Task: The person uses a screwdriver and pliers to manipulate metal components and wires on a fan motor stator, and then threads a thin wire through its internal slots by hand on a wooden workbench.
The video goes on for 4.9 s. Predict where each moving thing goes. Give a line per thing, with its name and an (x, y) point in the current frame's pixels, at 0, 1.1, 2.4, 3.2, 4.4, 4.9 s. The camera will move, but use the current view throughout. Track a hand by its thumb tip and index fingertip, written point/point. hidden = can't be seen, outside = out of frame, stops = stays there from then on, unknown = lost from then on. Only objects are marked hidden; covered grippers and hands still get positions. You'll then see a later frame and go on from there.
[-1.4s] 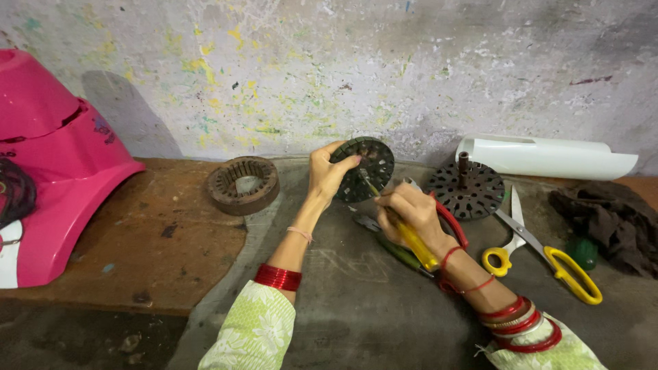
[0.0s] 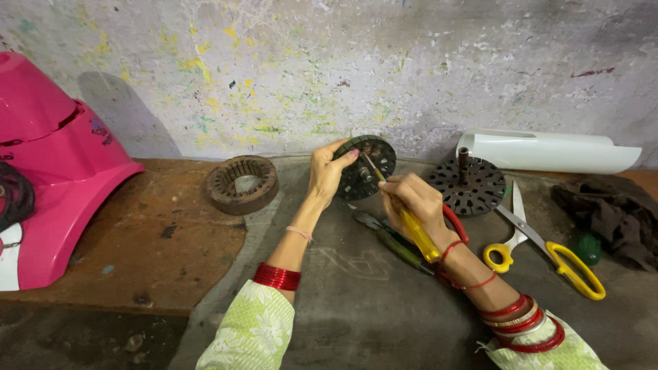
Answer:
yellow-handled screwdriver: (406, 216) (418, 216) (418, 219) (424, 219) (420, 215) (414, 209)
right hand: (388, 189)/(386, 185) (395, 190)/(398, 187) (396, 190)/(399, 188) (401, 190)/(406, 188) (396, 184)/(400, 184) (394, 185)/(395, 181)

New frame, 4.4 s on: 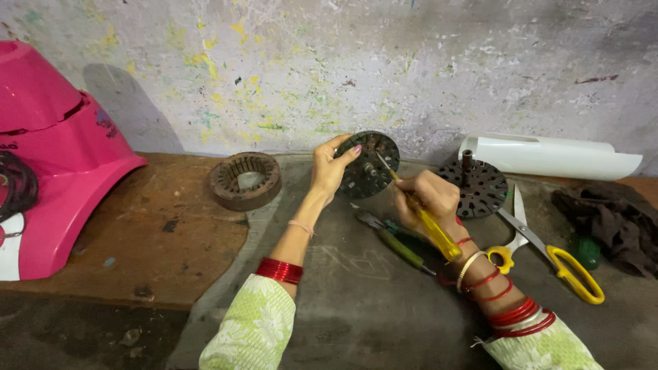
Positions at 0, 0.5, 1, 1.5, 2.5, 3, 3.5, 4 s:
yellow-handled screwdriver: (423, 216) (416, 210) (412, 206) (419, 207) (420, 216) (421, 212) (407, 204) (417, 211)
right hand: (399, 185)/(403, 185) (397, 186)/(397, 182) (392, 180)/(395, 178) (395, 180)/(398, 178) (399, 185)/(403, 185) (396, 180)/(401, 180) (384, 170)/(389, 172) (395, 184)/(399, 183)

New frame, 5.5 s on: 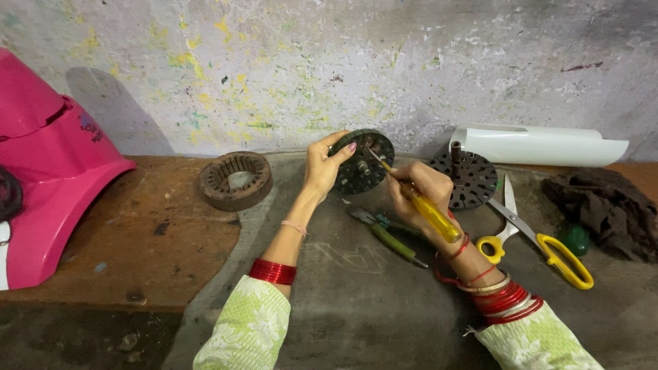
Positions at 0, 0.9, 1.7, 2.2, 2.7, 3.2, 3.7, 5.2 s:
dark round slotted stator with silver shaft: (362, 161) (362, 162) (362, 162) (363, 163) (361, 167) (351, 189) (345, 190) (338, 195)
yellow-handled screwdriver: (418, 201) (399, 206) (402, 206) (451, 203) (419, 158) (412, 167) (361, 176) (361, 176)
left hand: (354, 147)/(353, 133) (355, 147)/(353, 133) (354, 147)/(352, 133) (358, 161)/(354, 136) (350, 170)/(352, 144) (328, 182)/(342, 169) (312, 182)/(335, 151) (348, 171)/(348, 173)
right hand: (391, 173)/(398, 173) (383, 180)/(378, 177) (386, 180)/(386, 177) (421, 168)/(421, 175) (406, 168)/(416, 169) (401, 175)/(415, 177) (366, 170)/(369, 167) (396, 243)/(391, 221)

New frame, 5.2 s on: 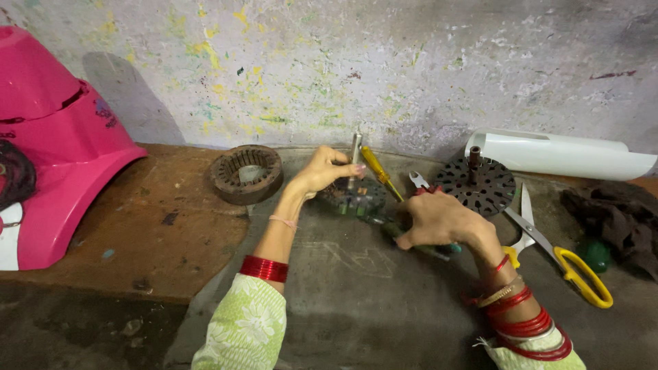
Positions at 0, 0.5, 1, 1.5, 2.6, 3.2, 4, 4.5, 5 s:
dark round slotted stator with silver shaft: (351, 193) (350, 171) (353, 173) (351, 170) stops
green-handled pliers: (403, 230) (421, 185) (400, 178) (407, 169) (400, 179) (401, 181) (396, 190) (390, 199) (397, 188)
left hand: (363, 169)/(362, 172) (352, 173)/(344, 156) (352, 172)/(327, 147) (346, 152)/(333, 170) (338, 153)/(326, 162) (346, 151)/(331, 155) (350, 156)/(328, 162) (346, 154)/(327, 164) (342, 153)/(330, 157)
right hand: (409, 245)/(404, 222) (439, 186)/(424, 186) (395, 191)/(399, 188) (424, 193)/(404, 153) (413, 190)/(401, 162) (415, 189)/(403, 165) (410, 202)/(401, 181) (408, 216)/(394, 189) (415, 200)/(414, 181)

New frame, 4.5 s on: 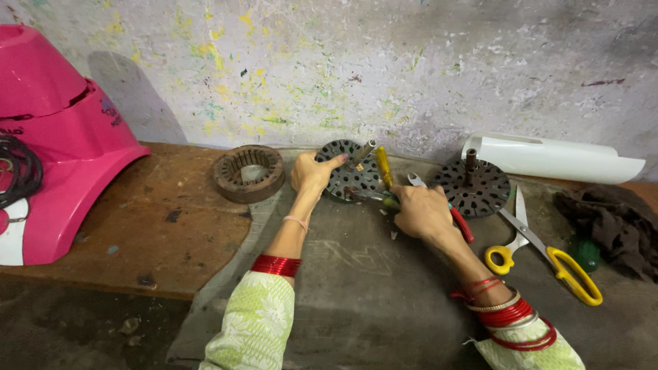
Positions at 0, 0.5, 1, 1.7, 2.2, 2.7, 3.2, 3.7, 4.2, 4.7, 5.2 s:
green-handled pliers: (389, 200) (396, 190) (400, 184) (399, 186) (399, 189) (398, 202) (403, 216) (416, 224) (425, 215) stops
left hand: (346, 156)/(328, 166) (343, 155)/(331, 159) (346, 156)/(331, 160) (353, 155)/(335, 152) (356, 155)/(339, 148) (355, 154)/(338, 148) (346, 154)/(322, 169) (346, 156)/(329, 161) (354, 152)/(336, 154) stops
right hand: (407, 217)/(393, 191) (413, 202)/(412, 184) (419, 188)/(413, 167) (415, 187)/(413, 165) (419, 192)/(418, 175) (411, 211)/(417, 195) (416, 236)/(419, 218) (421, 243)/(424, 202) (372, 196)/(370, 189) (365, 204)/(362, 191) (378, 192)/(377, 184)

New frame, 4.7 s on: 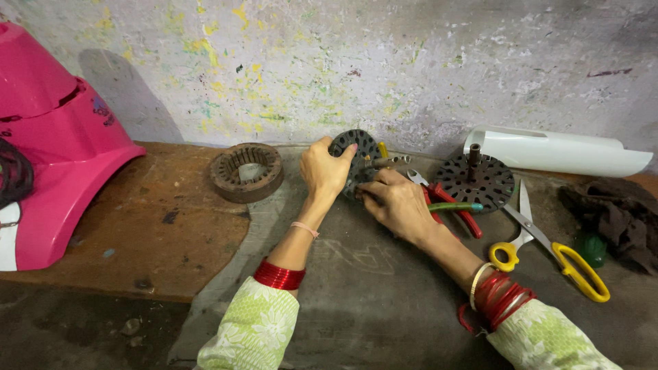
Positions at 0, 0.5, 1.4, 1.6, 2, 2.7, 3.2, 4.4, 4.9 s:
right hand: (366, 199)/(363, 186) (380, 187)/(379, 178) (369, 191)/(372, 185) (377, 183)/(377, 180) (395, 191)/(386, 170) (366, 193)/(367, 188) (376, 187)/(378, 185) (366, 192)/(370, 187) (370, 183)/(373, 183)

